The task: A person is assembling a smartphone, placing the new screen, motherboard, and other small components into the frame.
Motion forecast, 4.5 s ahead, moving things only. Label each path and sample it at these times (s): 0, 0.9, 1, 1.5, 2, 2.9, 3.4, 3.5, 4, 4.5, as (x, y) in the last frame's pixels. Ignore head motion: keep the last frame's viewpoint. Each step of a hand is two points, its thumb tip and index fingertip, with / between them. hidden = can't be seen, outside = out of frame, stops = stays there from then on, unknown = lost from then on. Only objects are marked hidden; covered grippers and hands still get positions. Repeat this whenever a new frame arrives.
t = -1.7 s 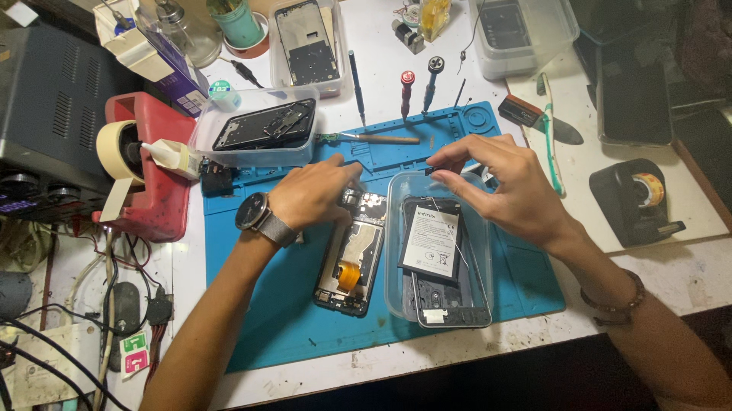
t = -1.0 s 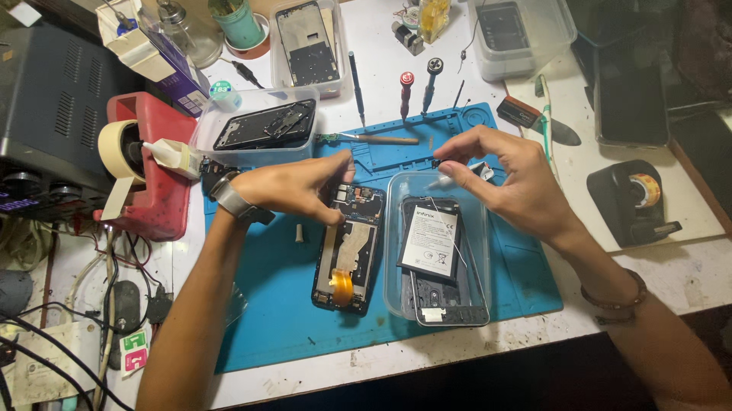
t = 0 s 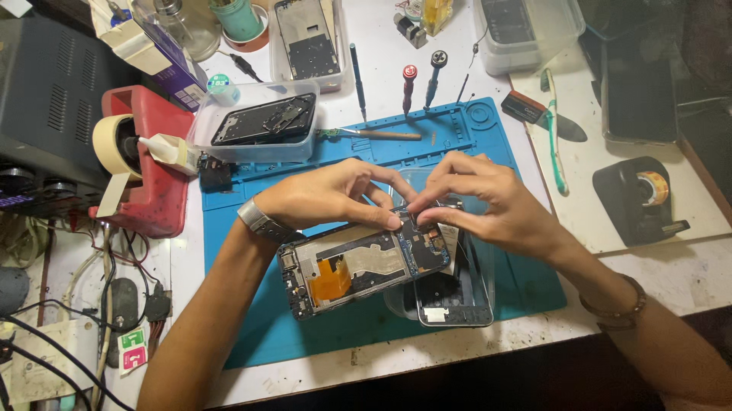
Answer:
open smartphone chassis with orange flex cable: (364, 263) (377, 266) (377, 265) (363, 234) (372, 242) (374, 260) (377, 243) (379, 243) (418, 247) (416, 242)
tiny black camera module: (413, 212) (424, 199) (421, 199) (420, 180) hidden hidden hidden hidden hidden hidden
left hand: (399, 222)/(417, 207) (408, 221)/(420, 209) (408, 221)/(419, 210) (391, 181)/(403, 177) (389, 181)/(397, 177) (401, 188)/(397, 188) (392, 170)/(388, 172) (398, 168)/(393, 174) (376, 160)/(351, 173) (414, 180)/(426, 172)
right hand: (422, 217)/(413, 210) (426, 209)/(419, 187) (426, 206)/(418, 186) (451, 199)/(427, 179) (428, 206)/(422, 182) (427, 220)/(414, 198) (423, 210)/(416, 188) (435, 209)/(427, 204) (467, 188)/(463, 195) (460, 183)/(446, 182)

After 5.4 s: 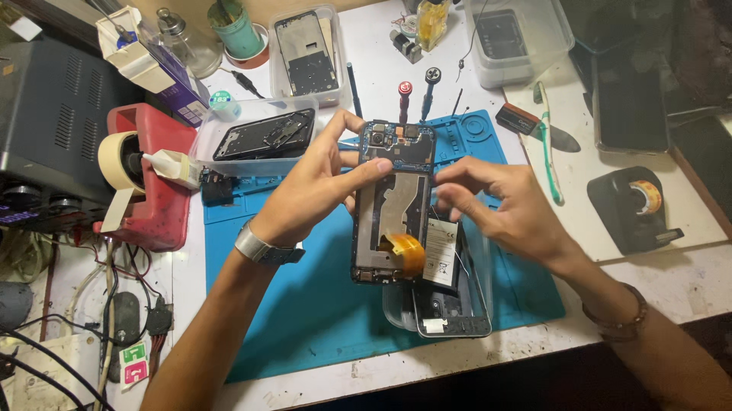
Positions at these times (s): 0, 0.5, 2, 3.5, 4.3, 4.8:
open smartphone chassis with orange flex cable: (392, 205) (428, 190) (330, 204) (335, 196) (339, 203) (343, 204)
phone battery with white label: (440, 253) (440, 253) (435, 231) (437, 232) (406, 213) (406, 213)
left hand: (386, 163)/(374, 138) (354, 121)/(384, 149) (314, 188)/(322, 162) (337, 215)/(317, 155) (350, 223)/(330, 161) (355, 229)/(338, 162)
right hand: (443, 186)/(428, 188) (456, 173)/(445, 168) (431, 244)/(419, 227) (440, 205)/(460, 210) (404, 232)/(403, 241) (397, 244)/(397, 246)

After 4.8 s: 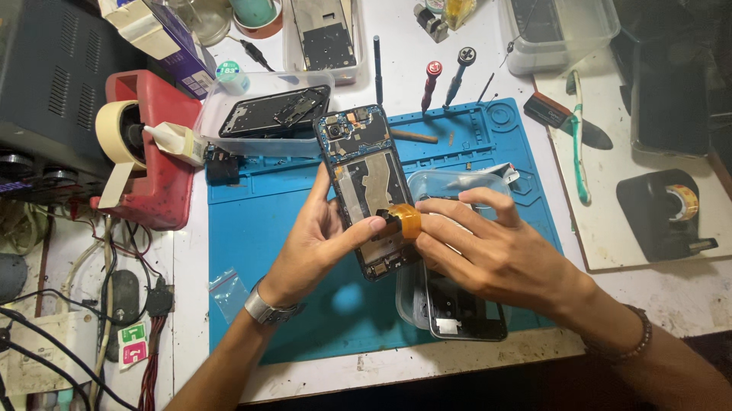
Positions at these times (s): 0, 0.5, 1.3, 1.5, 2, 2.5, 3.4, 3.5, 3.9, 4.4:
open smartphone chassis with orange flex cable: (367, 192) (365, 200) (360, 202) (359, 194) (360, 196) (379, 221) (429, 206) (433, 213) (435, 226) (435, 231)
left hand: (380, 220)/(362, 145) (381, 234)/(352, 152) (370, 236)/(342, 155) (371, 228)/(362, 158) (366, 204)/(352, 152) (378, 215)/(363, 165) (380, 208)/(392, 195) (387, 215)/(400, 197) (398, 229)/(410, 187) (402, 237)/(410, 189)
right hand: (422, 238)/(422, 240) (417, 254)/(421, 246) (416, 255)/(425, 255) (433, 254)/(433, 248) (462, 206)/(471, 193) (421, 244)/(428, 208) (466, 230)/(483, 209) (457, 234)/(458, 212) (437, 230)/(425, 221) (430, 245)/(421, 218)

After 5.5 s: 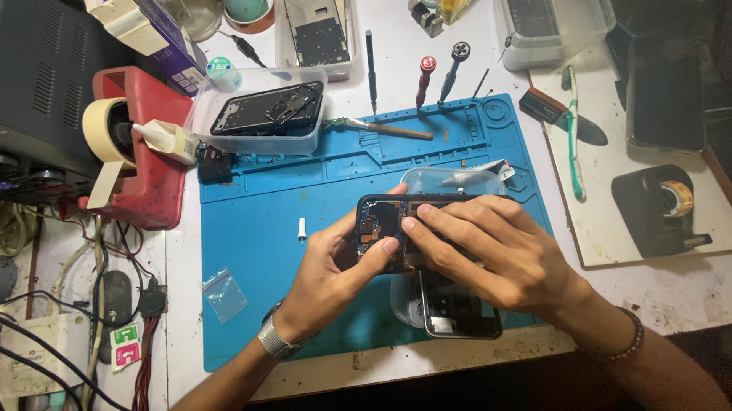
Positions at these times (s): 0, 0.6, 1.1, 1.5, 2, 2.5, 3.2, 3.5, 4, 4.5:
open smartphone chassis with orange flex cable: (426, 235) (428, 240) (408, 237) (417, 253) (422, 263) (344, 213) (317, 222) (318, 227) (322, 228) (329, 229)
phone battery with white label: (461, 245) (461, 245) (461, 245) (461, 245) (461, 245) (461, 245) (487, 205) (537, 119) (543, 144) (517, 145)
black phone midframe: (459, 300) (459, 300) (459, 300) (459, 300) (459, 300) (459, 300) (459, 300) (459, 300) (459, 300) (466, 286)
left hand: (392, 245)/(401, 193) (391, 246)/(403, 197) (373, 227)/(389, 187) (380, 226)/(391, 223) (385, 233)/(393, 232) (303, 176)/(310, 178) (317, 173)/(325, 175) (324, 177)/(330, 181) (328, 179)/(336, 183) (334, 181)/(336, 189)
right hand: (424, 253)/(408, 224) (425, 252)/(405, 228) (394, 253)/(385, 219) (426, 227)/(408, 207) (421, 234)/(419, 230) (461, 212)/(452, 187) (473, 204)/(459, 185) (560, 123)/(545, 109) (519, 183)/(510, 153) (476, 368)/(472, 338)

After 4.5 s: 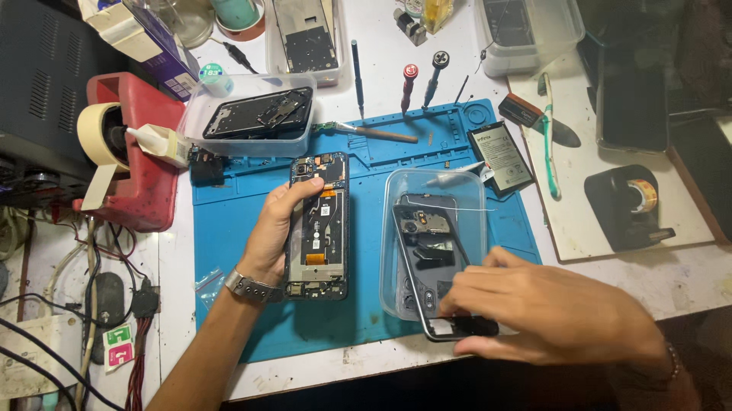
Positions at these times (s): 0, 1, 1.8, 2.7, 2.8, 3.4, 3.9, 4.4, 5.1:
open smartphone chassis with orange flex cable: (319, 227) (334, 226) (374, 215) (395, 220) (397, 229) (388, 227) (416, 204) (416, 195) (413, 192)
black phone midframe: (441, 272) (535, 170) stops
thin white antenna cable: (451, 208) (451, 208) (451, 181) (426, 198) (423, 197) (442, 174) (463, 141) (470, 137) (476, 133)
left hand: (323, 182)/(325, 189) (328, 184)/(333, 185) (325, 195)/(335, 172) (354, 214)/(355, 204) (353, 221)/(358, 210) (341, 211)/(343, 200) (370, 236)/(388, 227) (366, 225)/(368, 223) (364, 222)/(365, 227)
right hand: (457, 353)/(454, 325) (535, 238)/(531, 196) (451, 185)/(450, 175) (418, 214)/(427, 194) (417, 210)/(423, 193) (433, 174)/(439, 175) (462, 135)/(463, 144) (468, 129)/(469, 140) (473, 129)/(478, 137)

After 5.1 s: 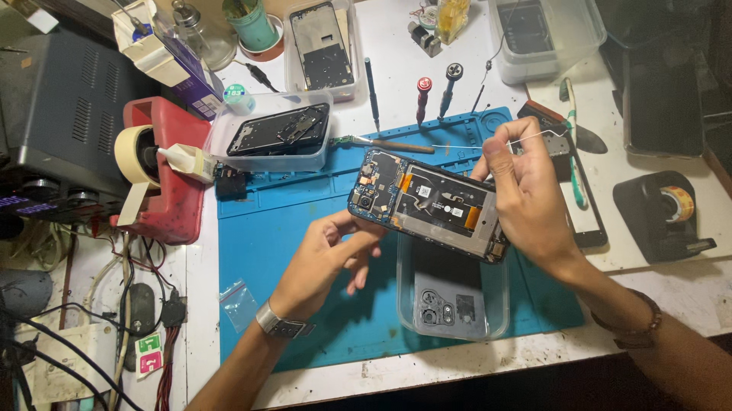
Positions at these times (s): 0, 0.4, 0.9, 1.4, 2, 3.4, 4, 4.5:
open smartphone chassis with orange flex cable: (428, 205) (419, 243) (410, 243) (406, 248) (401, 248) (398, 252) (398, 263) (398, 263)
thin white antenna cable: (492, 146) (462, 174) (442, 208) (428, 218) (424, 228) (418, 235) (396, 244) (397, 250)
left hand: (380, 235)/(381, 240) (376, 226)/(384, 227) (369, 225)/(367, 234) (371, 231)/(365, 237) (371, 234)/(364, 240) (366, 234)/(361, 245) (370, 252)/(365, 262) (368, 248)/(369, 256)
right hand: (487, 142)/(493, 149) (457, 173)/(460, 178) (441, 215)/(445, 205) (430, 223)/(447, 225) (426, 238)/(440, 232) (420, 242)/(426, 228) (392, 257)/(395, 238) (392, 258)/(398, 248)

